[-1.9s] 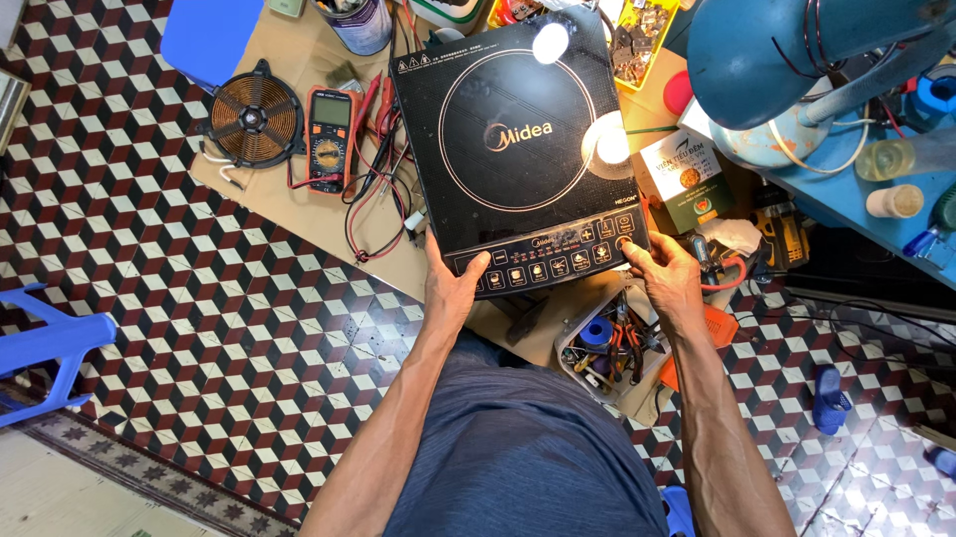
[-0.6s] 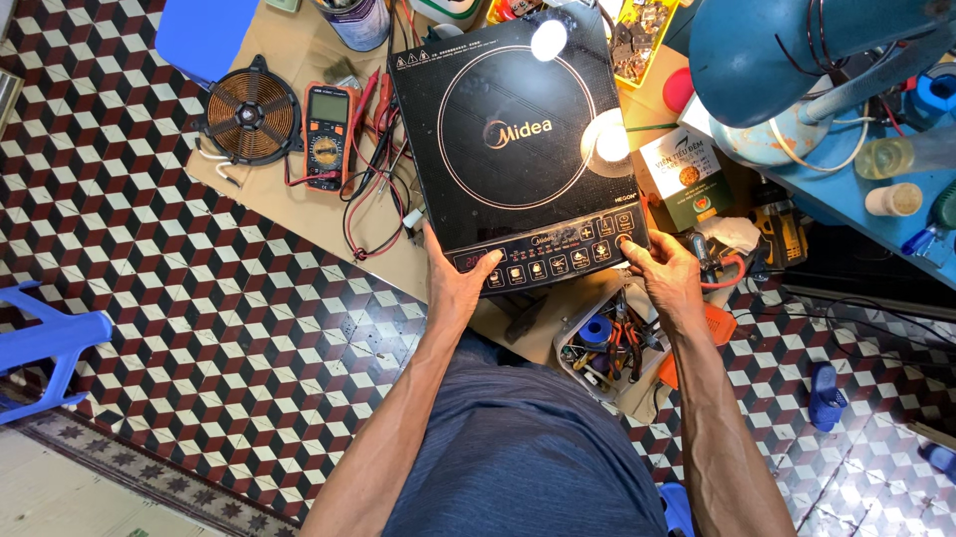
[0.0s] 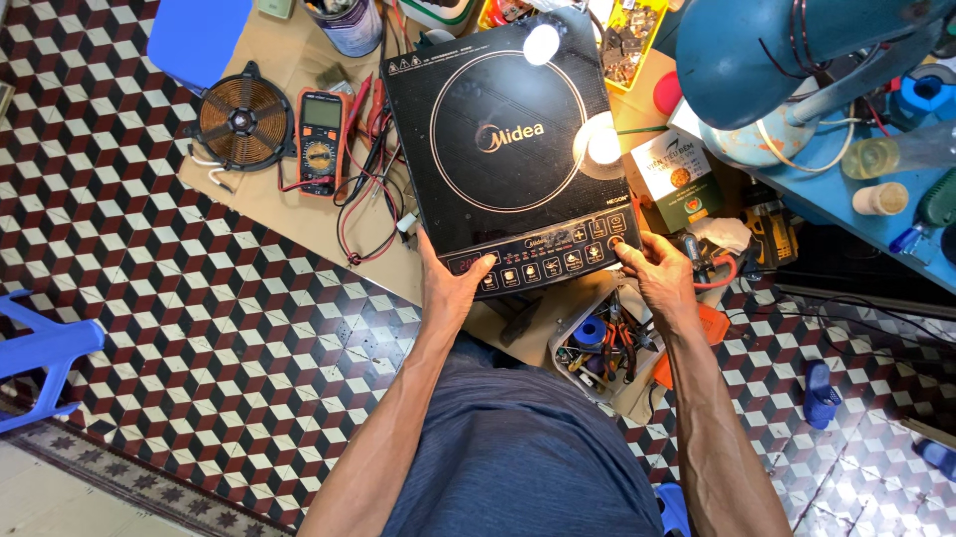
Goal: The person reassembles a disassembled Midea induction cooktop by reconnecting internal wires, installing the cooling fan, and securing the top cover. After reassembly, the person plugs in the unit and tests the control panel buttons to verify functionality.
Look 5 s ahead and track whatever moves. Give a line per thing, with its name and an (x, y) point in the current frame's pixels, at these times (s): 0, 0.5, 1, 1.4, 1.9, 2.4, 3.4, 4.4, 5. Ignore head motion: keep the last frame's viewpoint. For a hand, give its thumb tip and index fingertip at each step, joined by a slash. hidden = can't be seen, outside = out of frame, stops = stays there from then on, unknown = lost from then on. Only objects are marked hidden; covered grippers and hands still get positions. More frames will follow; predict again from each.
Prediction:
black Midea induction cooktop: (511, 154) (510, 154) (510, 156) (511, 154) (509, 154) (515, 150) (501, 162) (489, 169) (489, 169)
left hand: (492, 259)/(418, 224) (450, 235)/(419, 219) (440, 236)/(421, 223) (438, 236)/(424, 222) (432, 238)/(427, 221) (427, 244)/(436, 244) (423, 256)/(410, 242) (464, 184)/(502, 208) (528, 272)/(535, 270)
right hand: (620, 247)/(625, 233) (618, 246)/(623, 235) (617, 246)/(623, 237) (618, 246)/(624, 236) (617, 246)/(623, 237) (622, 243)/(628, 233) (609, 244)/(612, 233) (664, 306)/(634, 284) (643, 368)/(617, 339)

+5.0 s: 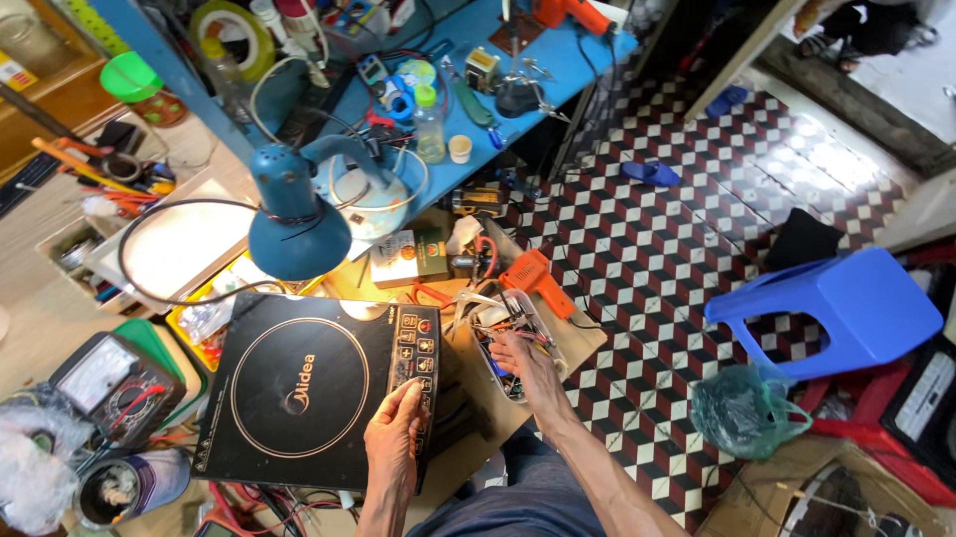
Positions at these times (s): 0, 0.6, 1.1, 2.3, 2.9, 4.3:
left hand: (413, 392)/(418, 383) (426, 376)/(453, 376) (442, 364)/(472, 366) (433, 375)/(438, 379) (353, 379)/(384, 359) (232, 514)/(303, 431)
right hand: (517, 335)/(498, 339) (534, 343)/(511, 344) (536, 348)/(512, 352) (485, 374)/(482, 391) (448, 357)/(442, 343) (311, 429)/(306, 403)

